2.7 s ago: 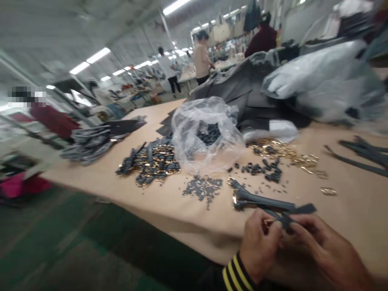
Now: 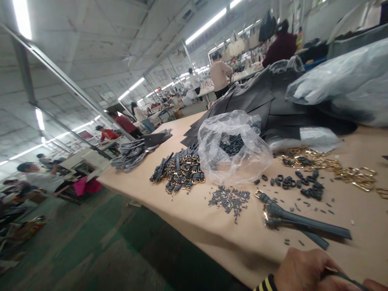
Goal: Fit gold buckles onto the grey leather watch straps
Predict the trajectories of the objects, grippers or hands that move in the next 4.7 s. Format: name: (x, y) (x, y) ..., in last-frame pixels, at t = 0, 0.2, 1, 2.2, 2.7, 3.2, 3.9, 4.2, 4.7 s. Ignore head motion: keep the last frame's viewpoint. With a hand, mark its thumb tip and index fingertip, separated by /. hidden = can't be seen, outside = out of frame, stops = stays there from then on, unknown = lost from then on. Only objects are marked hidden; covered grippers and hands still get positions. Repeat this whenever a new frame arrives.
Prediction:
grey leather strap with gold buckle: (346, 279) (335, 273) (300, 205) (315, 208) stops
grey leather strap: hidden hidden hidden (375, 240) (365, 273) (342, 269) (351, 286) (345, 259) (344, 248)
left hand: outside/(349, 287) (343, 281)/(346, 287) (284, 203)/(273, 190) (332, 242)/(332, 253) (318, 239)/(321, 253) (319, 239)/(317, 245) (319, 249)/(332, 267) (273, 203)/(277, 202) (259, 177)/(259, 179)

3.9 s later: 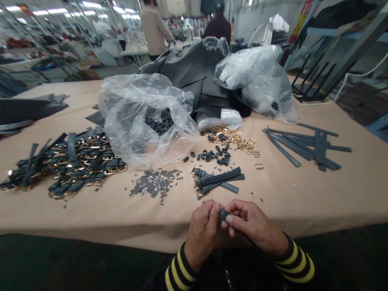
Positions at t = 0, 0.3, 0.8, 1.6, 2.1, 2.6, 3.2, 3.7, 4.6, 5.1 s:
grey leather strap: (233, 224) (233, 207) (234, 199) (232, 204) (230, 214) (231, 206) (291, 191) (290, 195) (264, 209) (255, 224)
gold buckle: (259, 167) (259, 167) (259, 167) (259, 167) (259, 167) (259, 167) (262, 165) (265, 164) (247, 193) (236, 200)
dark leather keeper loop: (186, 159) (186, 159) (186, 156) (220, 199) hidden hidden (289, 171) (286, 175) hidden hidden
left hand: (220, 206)/(227, 215) (194, 180)/(197, 178) (187, 157)/(188, 159) (222, 194)/(223, 195) (227, 203)/(232, 205) (224, 198)/(225, 215) (263, 167)/(265, 169) (263, 163)/(260, 169) (241, 199)/(249, 198) (231, 195)/(237, 198)
right hand: (225, 218)/(224, 219) (229, 207)/(230, 211) (228, 195)/(230, 204) (230, 204)/(232, 213) (232, 209)/(236, 223) (226, 206)/(227, 211) (288, 171)/(286, 175) (278, 176)/(276, 175) (248, 195)/(246, 200) (238, 192)/(235, 196)

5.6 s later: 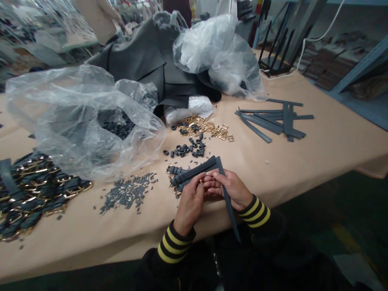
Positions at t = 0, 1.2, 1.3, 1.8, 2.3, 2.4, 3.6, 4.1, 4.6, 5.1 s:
grey leather strap: (227, 198) (213, 185) (211, 192) (217, 187) (214, 194) (214, 193) (209, 210) (211, 226) (216, 227) (212, 203)
gold buckle: (202, 182) (203, 189) (199, 186) (195, 191) (208, 197) (207, 197) (208, 208) (203, 227) (201, 218) (198, 201)
left hand: (205, 182)/(209, 174) (203, 188)/(201, 188) (199, 187)/(197, 187) (197, 190)/(192, 190) (208, 192)/(205, 191) (208, 193)/(205, 193) (204, 207)/(210, 204) (201, 227)/(207, 221) (203, 231)/(206, 220) (207, 202)/(200, 203)
right hand: (211, 172)/(210, 174) (216, 188)/(215, 191) (215, 194)/(213, 196) (216, 190)/(216, 191) (210, 197)/(206, 192) (210, 197)/(205, 195) unknown

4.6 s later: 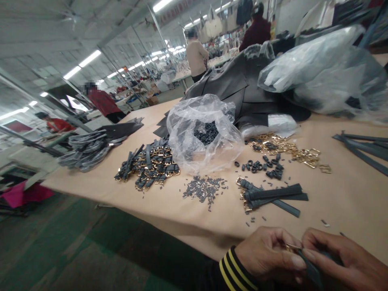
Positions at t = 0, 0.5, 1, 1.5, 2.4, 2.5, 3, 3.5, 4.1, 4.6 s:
grey leather strap: (314, 271) (304, 236) (306, 223) (301, 207) (301, 205) stops
gold buckle: (292, 247) (285, 226) (286, 215) (276, 209) (275, 208) (276, 210) (278, 212) (277, 211) (277, 211) (281, 214)
dark leather keeper loop: hidden hidden hidden (275, 169) (303, 206) (299, 206) (296, 211) (294, 210) (290, 210) hidden
left hand: (302, 265)/(294, 252) (299, 232)/(284, 228) (303, 221)/(299, 232) (293, 209)/(290, 219) (291, 210)/(288, 218) (291, 211)/(289, 220) (295, 214)/(290, 222) (294, 214)/(291, 222) (291, 213)/(292, 222) (291, 215)/(296, 221)
right hand: (297, 251)/(310, 267) (307, 238)/(309, 244) (306, 224)/(306, 227) (278, 166)/(287, 173) (305, 213)/(303, 204) (303, 211)/(302, 208) (301, 212)/(304, 211) (299, 214)/(299, 211) (294, 214)/(288, 209) (295, 218)/(288, 214)

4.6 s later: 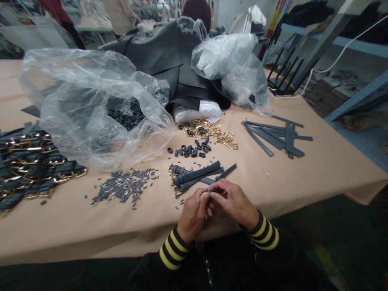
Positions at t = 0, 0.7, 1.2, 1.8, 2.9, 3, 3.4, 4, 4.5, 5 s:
grey leather strap: (218, 180) (220, 198) (216, 202) (214, 201) (217, 195) (218, 196) (218, 196) (207, 185) (200, 174) (207, 178)
grey leather strap: hidden hidden hidden hidden hidden hidden (258, 139) (258, 139) (258, 138) (234, 176)
gold buckle: (203, 194) (198, 199) (203, 202) (200, 201) hidden hidden hidden hidden (167, 179) (183, 185)
left hand: (209, 192)/(214, 196) (211, 196)/(210, 203) (214, 201)/(211, 209) (213, 199)/(212, 207) (213, 197)/(212, 196) (212, 195)/(211, 194) (214, 200)/(213, 197) (208, 188)/(209, 185) (190, 184)/(184, 175) (210, 191)/(212, 199)
right hand: (212, 193)/(208, 192) (229, 199)/(232, 202) (220, 204)/(227, 212) (217, 202)/(228, 209) (220, 199)/(222, 205) (219, 197)/(223, 203) (220, 200)/(224, 206) (210, 187)/(211, 188) (258, 144)/(263, 145) (222, 184)/(219, 191)

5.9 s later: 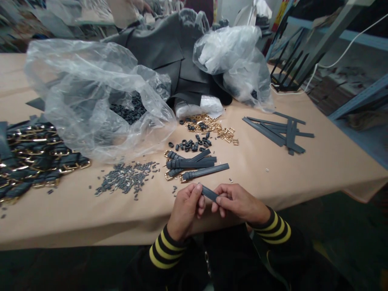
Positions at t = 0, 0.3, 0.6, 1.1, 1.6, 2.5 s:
grey leather strap: (213, 196) (213, 198) (215, 199) (218, 206) (216, 200) (215, 205)
left hand: (202, 184)/(203, 200) (205, 184)/(204, 198) (211, 191)/(212, 188) (208, 192)/(210, 203) (203, 182)/(203, 188) (191, 177)/(187, 176)
right hand: (214, 200)/(214, 204) (213, 200)/(213, 203) (212, 197)/(212, 201) (212, 203)/(213, 205) (212, 196)/(211, 199) (210, 199)/(204, 199)

